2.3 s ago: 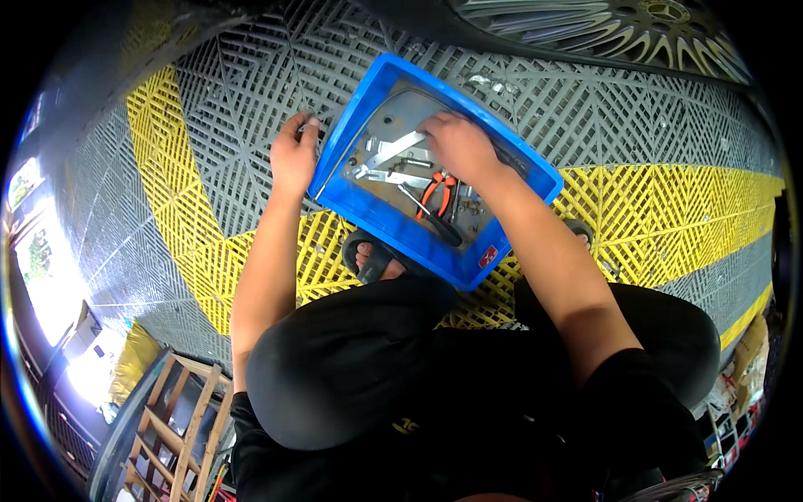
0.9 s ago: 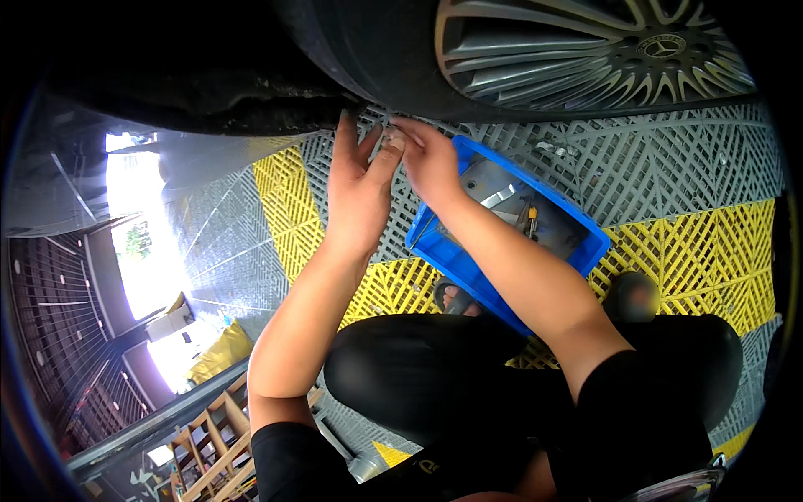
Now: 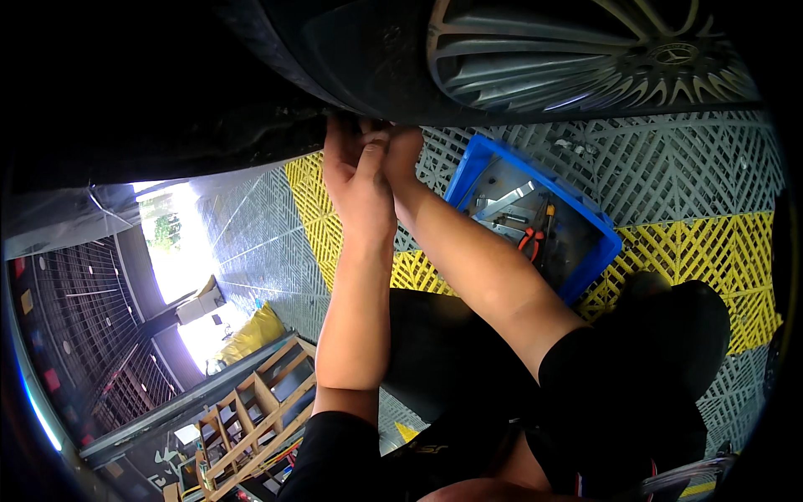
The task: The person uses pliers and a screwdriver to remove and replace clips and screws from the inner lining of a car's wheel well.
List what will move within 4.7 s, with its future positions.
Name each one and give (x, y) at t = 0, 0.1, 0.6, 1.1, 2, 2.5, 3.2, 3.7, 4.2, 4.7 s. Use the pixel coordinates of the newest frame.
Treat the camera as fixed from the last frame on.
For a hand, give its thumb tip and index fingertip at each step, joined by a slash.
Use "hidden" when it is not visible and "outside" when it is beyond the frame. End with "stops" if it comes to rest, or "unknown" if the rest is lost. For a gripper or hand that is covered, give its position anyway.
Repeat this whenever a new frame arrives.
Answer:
left hand: (382, 137)/(359, 100) (380, 139)/(358, 100) (382, 145)/(353, 100) (383, 149)/(346, 101) (387, 150)/(357, 100) (373, 133)/(357, 100) (499, 210)/(502, 188) (514, 259)/(519, 240) (513, 251)/(513, 240) (408, 202)/(397, 181)
right hand: (370, 115)/(371, 112) (373, 120)/(369, 120) (363, 132)/(359, 132) (370, 129)/(368, 127) (353, 134)/(359, 123) (393, 171)/(393, 148) (528, 208)/(526, 199) (565, 206)/(561, 195) (558, 221)/(554, 207) (385, 132)/(387, 121)

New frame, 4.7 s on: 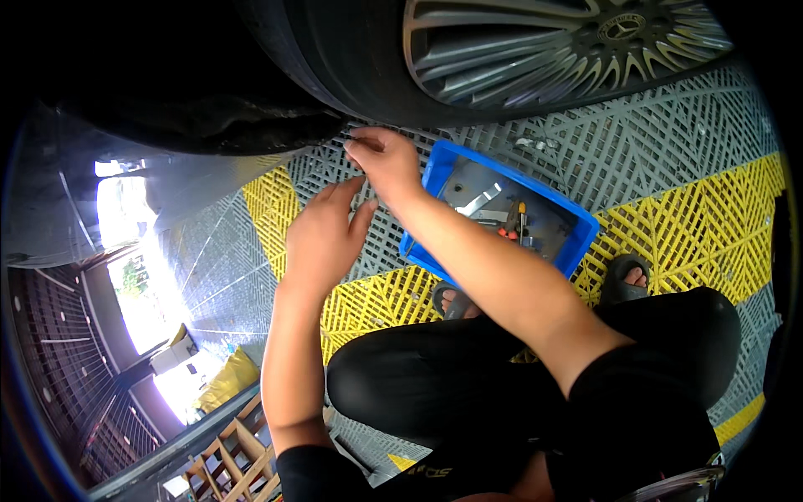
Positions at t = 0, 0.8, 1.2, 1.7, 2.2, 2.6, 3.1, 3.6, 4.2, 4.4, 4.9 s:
left hand: (377, 209)/(363, 190) (528, 228)/(523, 194) (522, 240)/(517, 199) (522, 252)/(517, 208) (524, 253)/(517, 209) (525, 262)/(516, 218) (540, 265)/(536, 218) (540, 259)/(534, 217) (550, 252)/(550, 208) (525, 248)/(528, 209) (414, 229)/(394, 189)
right hand: (348, 144)/(349, 135) (329, 122)/(335, 113) (331, 116)/(335, 116) (331, 119)/(336, 117) (339, 118)/(339, 118) (342, 118)/(338, 119) (333, 118)/(331, 117) (328, 120)/(327, 120) (328, 115)/(327, 118) (341, 135)/(339, 145) (441, 227)/(442, 225)

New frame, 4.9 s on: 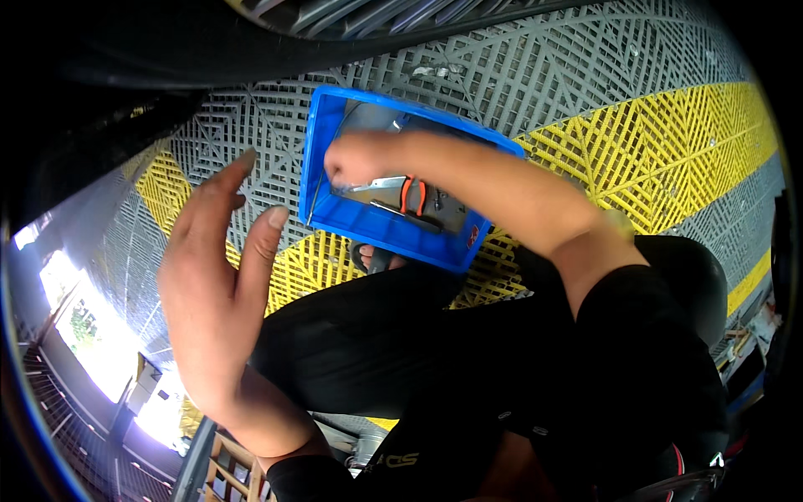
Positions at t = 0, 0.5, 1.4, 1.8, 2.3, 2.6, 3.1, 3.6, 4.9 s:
orange-handled pliers: (414, 192) (414, 192) (256, 117) (243, 99) (239, 104) (239, 99) (236, 96) (235, 96) (269, 114)
left hand: (283, 207)/(251, 162) (320, 255)/(287, 202) (216, 105)/(243, 109) (222, 93)/(233, 98) (215, 79)/(245, 71) (207, 74)/(244, 64) (193, 74)/(237, 54) (202, 74)/(232, 48) (288, 112)/(279, 104)
right hand: (338, 182)/(340, 180) (424, 166)/(420, 163) (252, 111)/(273, 145) (259, 119)/(286, 102) (242, 124)/(271, 113) (248, 120)/(276, 109) (247, 117)/(272, 104) (244, 114)/(271, 112) (391, 140)/(381, 132)

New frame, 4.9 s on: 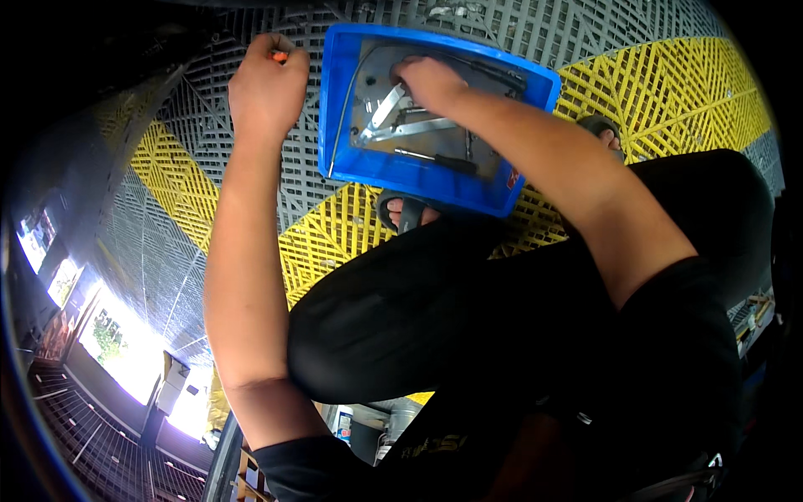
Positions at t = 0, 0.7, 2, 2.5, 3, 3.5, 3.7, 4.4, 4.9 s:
orange-handled pliers: (279, 56) (314, 30) (235, 213) hidden hidden hidden hidden hidden (209, 119)
left hand: (301, 48)/(288, 46) (338, 28)/(321, 22) (207, 100)/(191, 108) (257, 84)/(242, 92) (264, 81)/(244, 87) (263, 95)/(249, 92) (262, 91)/(250, 90) (251, 78)/(237, 76) (195, 48)/(190, 54)
right hand: (412, 84)/(400, 78) (470, 129)/(471, 128) (127, 75)/(125, 79) (82, 99)/(93, 107) (91, 85)/(106, 101) (81, 112)/(98, 108) (86, 114)/(101, 104) (92, 124)/(117, 123) (200, 42)/(221, 3)

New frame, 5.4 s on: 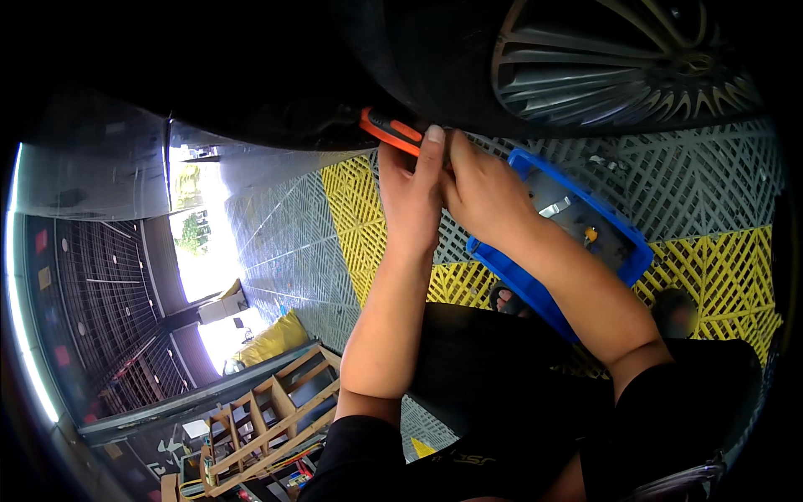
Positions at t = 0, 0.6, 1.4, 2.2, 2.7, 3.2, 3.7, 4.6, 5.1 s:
orange-handled pliers: (399, 136) (396, 144) (389, 136) (393, 141) (447, 174) (502, 197) (547, 219) stops
left hand: (433, 130)/(421, 124) (432, 138)/(430, 140) (430, 129)/(429, 137) (438, 137)/(429, 132) (475, 191)/(454, 171) (524, 223)/(506, 204) (378, 174)/(379, 165) (337, 135)/(213, 180) (332, 127)/(219, 180)
right hand: (432, 171)/(448, 149) (432, 176)/(441, 156) (430, 164)/(445, 143) (427, 170)/(434, 158) (475, 198)/(473, 158) (481, 159)/(480, 164) (398, 175)/(391, 117) (407, 166)/(400, 123) (422, 162)/(404, 134)

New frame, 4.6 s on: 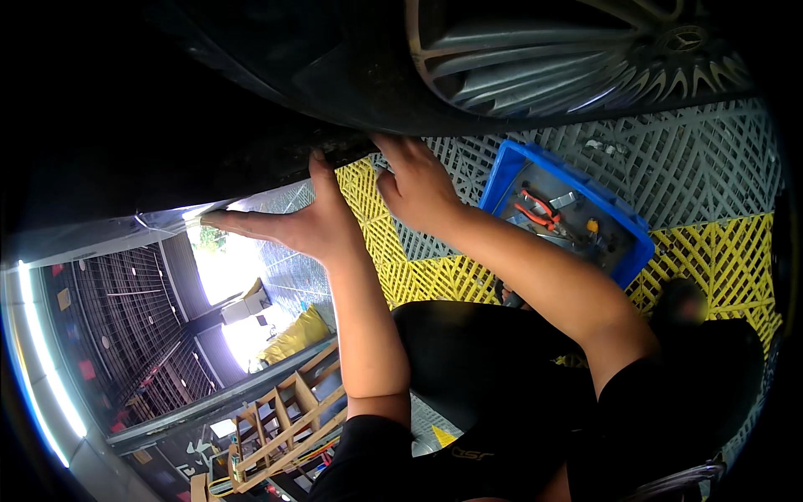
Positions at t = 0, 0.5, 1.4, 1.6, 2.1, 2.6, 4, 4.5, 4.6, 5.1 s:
left hand: (311, 156)/(203, 216) (304, 150)/(209, 214) (289, 160)/(196, 215) (290, 162)/(198, 217) (290, 159)/(198, 216) (292, 164)/(200, 219) (330, 138)/(242, 193) (237, 275)/(194, 275) (263, 276)/(224, 267) (329, 182)/(339, 151)
right hand: (388, 173)/(376, 132) (405, 166)/(385, 139) (426, 155)/(421, 128) (421, 157)/(414, 128) (416, 155)/(409, 127) (390, 165)/(381, 144) (557, 208)/(557, 198) (569, 205)/(567, 199) (546, 203)/(546, 195) (368, 179)/(368, 162)

